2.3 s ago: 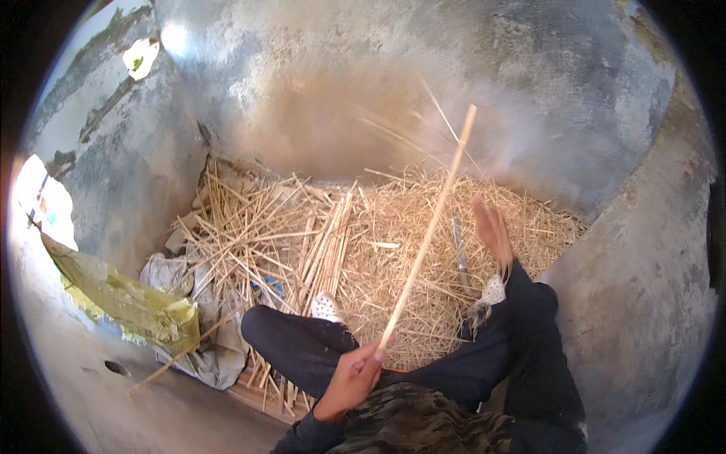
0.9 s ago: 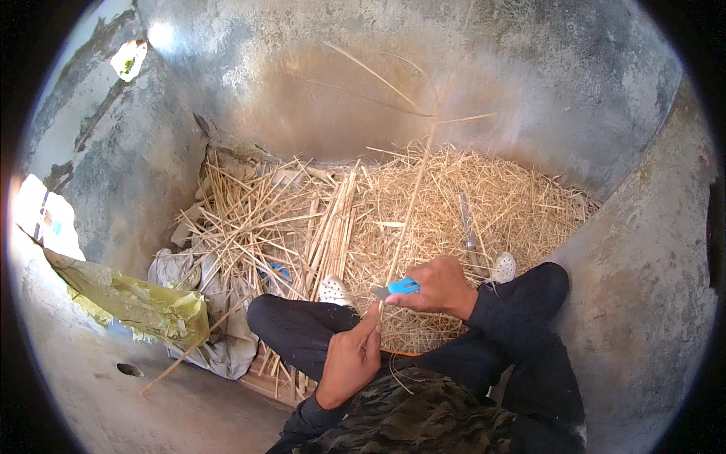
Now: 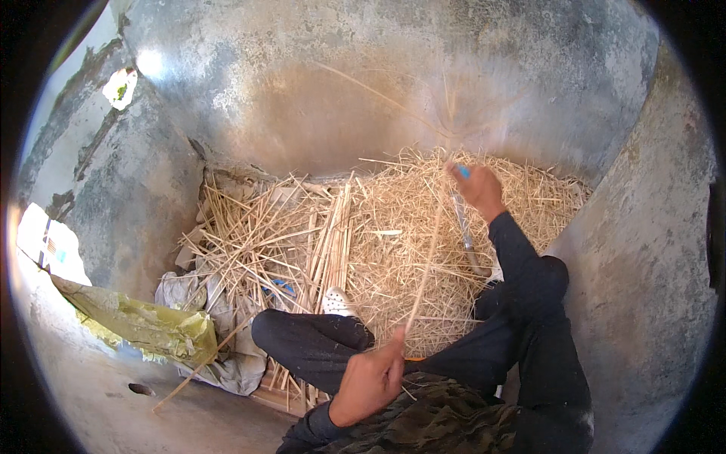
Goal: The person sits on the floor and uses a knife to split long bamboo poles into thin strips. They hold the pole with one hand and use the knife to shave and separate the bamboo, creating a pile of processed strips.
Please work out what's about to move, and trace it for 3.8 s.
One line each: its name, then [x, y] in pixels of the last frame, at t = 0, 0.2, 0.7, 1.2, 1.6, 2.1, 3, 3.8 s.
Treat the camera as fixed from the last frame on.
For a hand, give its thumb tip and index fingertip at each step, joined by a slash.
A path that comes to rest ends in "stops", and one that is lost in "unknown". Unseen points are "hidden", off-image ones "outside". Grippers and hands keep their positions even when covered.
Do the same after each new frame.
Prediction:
long bamboo strip: [436, 234] [420, 217] [401, 204] [390, 185] [384, 196] [397, 199] [409, 194] [405, 217]
blue utility knife: [463, 171] [452, 174] [406, 280] [402, 254] [409, 227] [442, 197] [418, 238] [429, 210]
left hand: [398, 355]/[401, 330] [383, 337]/[381, 312] [377, 325]/[380, 302] [374, 314]/[373, 290] [375, 319]/[377, 296] [371, 337]/[370, 316] [377, 337]/[380, 309] [388, 339]/[392, 315]
right hand: [445, 171]/[469, 188] [435, 170]/[459, 192] [391, 291]/[427, 277] [386, 274]/[419, 254] [392, 240]/[424, 231] [425, 195]/[447, 212] [396, 256]/[426, 249] [414, 220]/[430, 212]

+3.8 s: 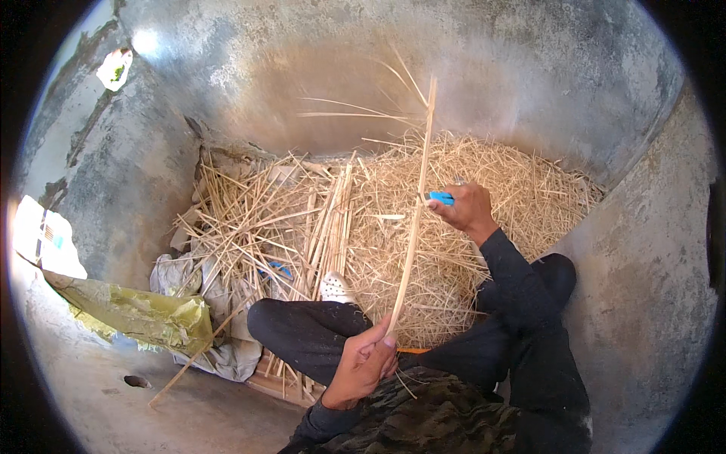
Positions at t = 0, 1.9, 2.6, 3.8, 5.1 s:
long bamboo strip: [419, 208] [419, 259] [416, 270] [407, 252] [420, 258]
blue utility knife: [441, 199] [439, 255] [430, 274] [422, 292] [462, 192]
left hand: [396, 338]/[400, 312] [409, 328]/[416, 304] [406, 358]/[407, 326] [386, 335]/[401, 312] [399, 336]/[412, 317]
right hand: [425, 209]/[441, 201] [420, 267]/[449, 262] [417, 287]/[442, 279] [409, 304]/[438, 290] [448, 189]/[470, 212]

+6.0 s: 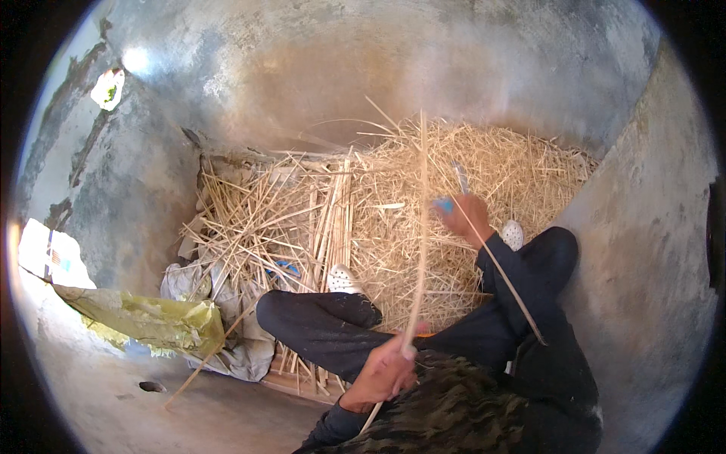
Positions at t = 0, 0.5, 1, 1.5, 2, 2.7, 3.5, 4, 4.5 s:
long bamboo strip: [422, 267] [407, 269] [372, 233] [421, 185] [411, 185] [401, 214] [423, 205] [426, 215] [437, 208]
blue utility knife: [444, 205] [451, 253] [462, 239] [439, 164] [415, 283] [424, 232] [467, 164] [481, 173] [435, 235]
left hand: [414, 347]/[423, 327] [398, 319]/[402, 301] [363, 268]/[381, 250] [400, 326]/[408, 307] [383, 311]/[388, 294] [372, 308]/[378, 287] [366, 350]/[376, 313] [351, 342]/[356, 315] [370, 339]/[377, 312]
right hand: [428, 207]/[455, 216] [436, 249]/[450, 260] [444, 240]/[445, 253] [421, 152]/[413, 168] [400, 295]/[425, 279] [407, 251]/[440, 245] [450, 157]/[472, 177] [482, 148]/[491, 185] [416, 241]/[443, 249]

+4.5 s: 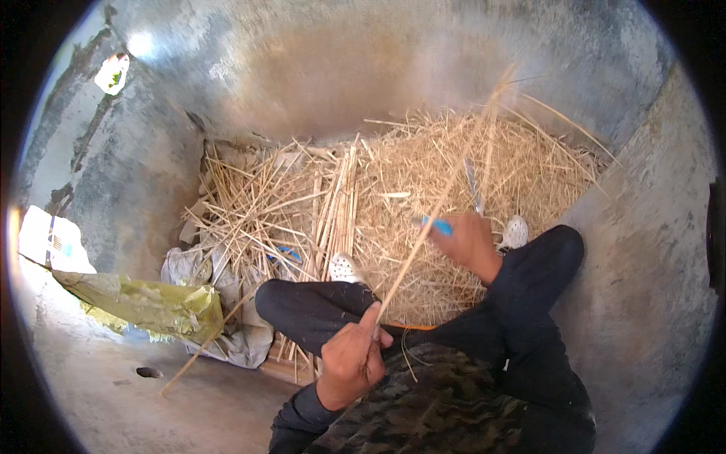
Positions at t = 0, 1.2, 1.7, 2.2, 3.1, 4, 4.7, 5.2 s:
long bamboo strip: [442, 199] [426, 191] [432, 196] [456, 199] [312, 139] [329, 121] [327, 138] [319, 144]
blue utility knife: [439, 226] [443, 194] [458, 172] [505, 136] [440, 253] [432, 247] stops
long steel machete: [474, 193] [474, 193] [474, 193] [474, 193] [474, 193] [462, 166] [385, 105] [367, 220]
left hand: [370, 331]/[378, 303] [377, 312]/[381, 287] [375, 327]/[380, 304] [378, 336]/[387, 313] [262, 81]/[260, 85] [290, 43]/[299, 51] [287, 66]/[303, 79] [264, 75]/[283, 87]
right hand: [420, 231]/[446, 240] [421, 216]/[446, 223] [437, 191]/[457, 202] [489, 129]/[508, 156] [441, 249]/[449, 248] [476, 205]/[479, 210] [413, 208]/[421, 207] [389, 273]/[394, 266]

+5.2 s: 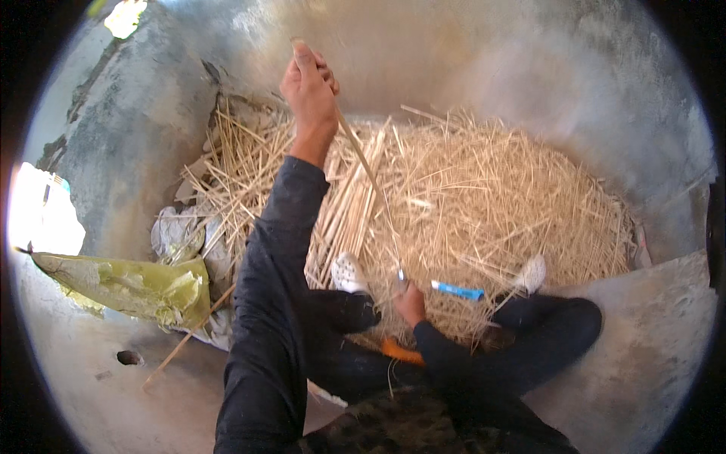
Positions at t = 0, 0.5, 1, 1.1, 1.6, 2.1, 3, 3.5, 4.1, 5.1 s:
long bamboo strip: [356, 148] [357, 142] [346, 143] [355, 141] [353, 148] [345, 148] [356, 139] [351, 151] [338, 148] [353, 152]
long steel machete: [398, 259] [384, 205] [397, 238] [405, 234] [400, 260] [370, 213] [402, 204] [408, 283] [379, 262] [391, 267]
left hand: [297, 36]/[321, 57] [304, 43]/[326, 64] [286, 55]/[313, 74] [297, 51]/[322, 71] [292, 54]/[318, 76] [280, 56]/[306, 78] [313, 45]/[338, 61] [295, 59]/[313, 77] [283, 75]/[307, 96] [295, 50]/[319, 71]
right hand: [397, 288]/[405, 280] [386, 277]/[388, 270] [393, 283]/[394, 283] [400, 274]/[401, 274] [396, 289]/[400, 286] [378, 278]/[382, 276] [381, 284]/[386, 279] [402, 341]/[407, 343] [374, 294]/[379, 289] [389, 298]/[391, 298]

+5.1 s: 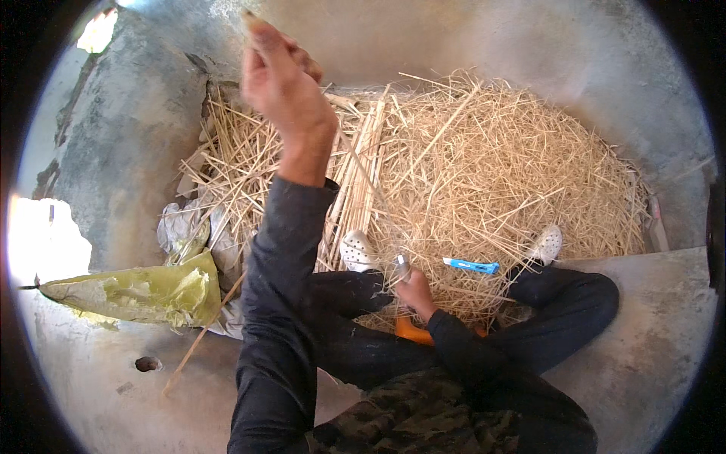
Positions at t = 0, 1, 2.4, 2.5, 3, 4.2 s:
long bamboo strip: [340, 135] [372, 114] [320, 111] stops
long steel machete: [399, 252] [397, 220] [389, 214] [383, 219] [387, 221] [392, 189]
left hand: [253, 29]/[289, 48] [326, 65]/[348, 91] [266, 101]/[300, 115] stops
right hand: [401, 278]/[403, 277] [402, 261]/[407, 253] [385, 253]/[389, 247] [385, 252]/[389, 246] [387, 250]/[392, 244] [393, 248]/[397, 244]

